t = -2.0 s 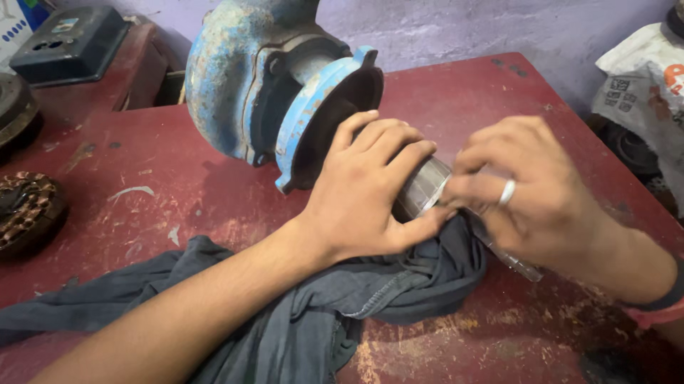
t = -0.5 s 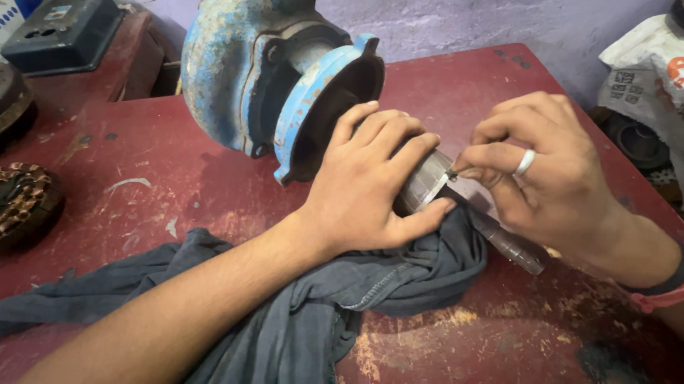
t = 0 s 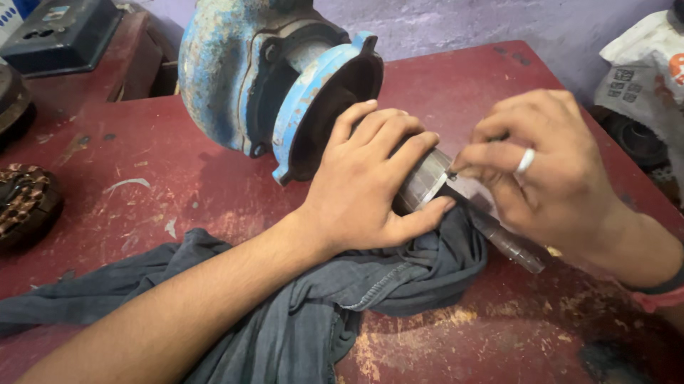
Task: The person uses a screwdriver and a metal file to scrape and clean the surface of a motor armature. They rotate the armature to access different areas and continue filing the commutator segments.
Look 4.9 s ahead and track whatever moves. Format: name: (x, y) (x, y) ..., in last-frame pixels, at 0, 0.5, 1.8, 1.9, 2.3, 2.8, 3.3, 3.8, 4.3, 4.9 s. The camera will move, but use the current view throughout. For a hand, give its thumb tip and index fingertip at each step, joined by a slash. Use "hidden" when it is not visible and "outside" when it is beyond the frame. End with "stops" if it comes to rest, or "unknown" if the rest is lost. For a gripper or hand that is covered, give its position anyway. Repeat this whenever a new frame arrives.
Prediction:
green-handled screwdriver: hidden (128, 170) (445, 102) (492, 148) (507, 140) (553, 78) (534, 97) (549, 97) (558, 97) (561, 99)
steel motor armature with shaft: (426, 179) (432, 182) (455, 193) (455, 193) (455, 193) (437, 179) (441, 179) (439, 181) stops
thin flat metal file: (451, 173) (463, 157) (471, 186) (470, 183) (466, 176) (463, 169) (462, 186) stops
left hand: (445, 206)/(429, 137) (452, 208)/(435, 136) (409, 131)/(411, 113) (448, 174)/(466, 153) (430, 195)/(457, 152) (457, 207)/(443, 146) (454, 209)/(446, 146) (453, 202)/(449, 150) (449, 203)/(428, 144) (453, 205)/(437, 154)
right hand: (469, 166)/(460, 167) (476, 156)/(480, 152) (467, 162)/(498, 103) (457, 168)/(474, 133) (494, 167)/(482, 142) (510, 115)/(496, 131) (489, 136)/(482, 143) (491, 136)/(485, 140) stops

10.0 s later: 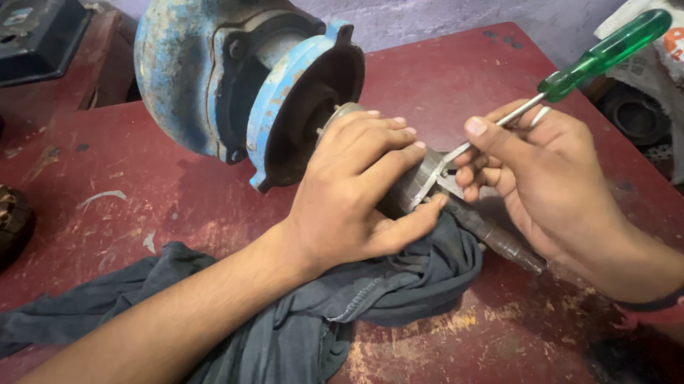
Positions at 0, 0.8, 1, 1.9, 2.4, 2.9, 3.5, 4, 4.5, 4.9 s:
green-handled screwdriver: (550, 91) (560, 84) (562, 84) (560, 81) (560, 88) (562, 88) (569, 84) (562, 88) stops
thin flat metal file: (450, 186) (452, 168) (451, 169) (451, 166) hidden hidden hidden hidden (448, 170) hidden
left hand: (437, 200)/(419, 154) (429, 206)/(420, 148) (431, 200)/(421, 157) (432, 218)/(428, 135) (429, 216)/(427, 160) (439, 211)/(433, 141) (435, 202)/(428, 151) (433, 208)/(431, 145) (434, 198)/(422, 150) (435, 207)/(429, 141)

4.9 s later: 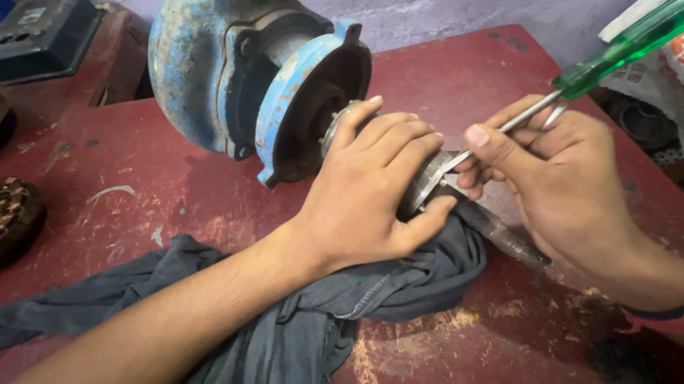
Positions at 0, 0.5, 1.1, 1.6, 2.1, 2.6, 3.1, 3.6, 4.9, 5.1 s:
left hand: (443, 204)/(438, 138) (432, 213)/(437, 146) (437, 205)/(442, 134) (440, 206)/(439, 133) (439, 207)/(437, 134) (439, 206)/(435, 135) (436, 206)/(434, 135) (435, 204)/(433, 133) (431, 216)/(437, 143) (430, 217)/(434, 146)

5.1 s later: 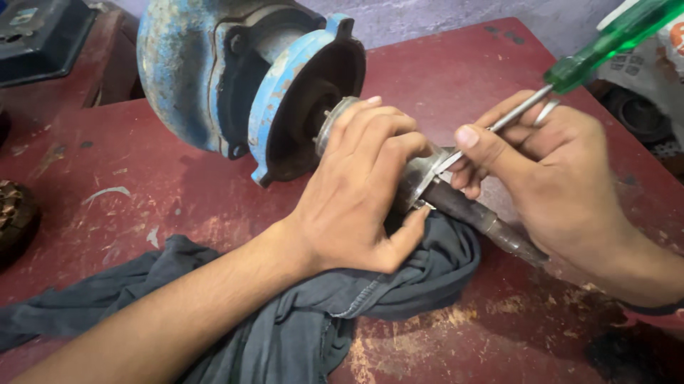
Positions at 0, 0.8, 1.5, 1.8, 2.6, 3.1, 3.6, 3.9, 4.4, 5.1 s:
green-handled screwdriver: (559, 80) (549, 84) (545, 88) (546, 92) (542, 95) (547, 88) (548, 84) (551, 81) (550, 83) (535, 89)
left hand: (420, 217)/(422, 145) (434, 201)/(404, 118) (428, 201)/(409, 118) (428, 202)/(410, 123) (429, 201)/(414, 132) (432, 201)/(413, 136) (430, 201)/(412, 140) (430, 200)/(412, 143) (430, 200)/(413, 139) (425, 198)/(423, 105)
right hand: (470, 128)/(468, 133) (467, 131)/(465, 136) (462, 140)/(462, 148) (461, 140)/(462, 146) (459, 141)/(458, 150) (465, 134)/(462, 144) (468, 135)/(466, 145) (465, 129)/(462, 139) (460, 138)/(463, 152) (464, 131)/(459, 146)

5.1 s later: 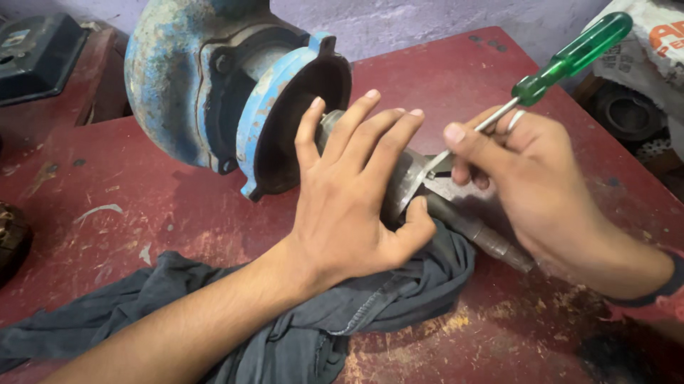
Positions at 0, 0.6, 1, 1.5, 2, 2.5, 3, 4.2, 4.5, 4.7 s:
green-handled screwdriver: (525, 94) (519, 99) (532, 90) (522, 98) (528, 88) (537, 81) (536, 87) (556, 82) (555, 84) (544, 89)
left hand: (421, 204)/(415, 114) (413, 214)/(416, 117) (413, 226)/(420, 139) (425, 197)/(391, 121) (408, 224)/(414, 127) (411, 213)/(418, 157) (417, 222)/(394, 117) (419, 226)/(415, 149) stops
right hand: (457, 137)/(453, 151) (449, 143)/(449, 156) (447, 139)/(450, 154) (449, 144)/(448, 153) (455, 129)/(452, 140) (465, 132)/(466, 141) (463, 139)/(465, 142) (469, 135)/(474, 131) (468, 138)/(470, 137) (459, 141)/(463, 138)

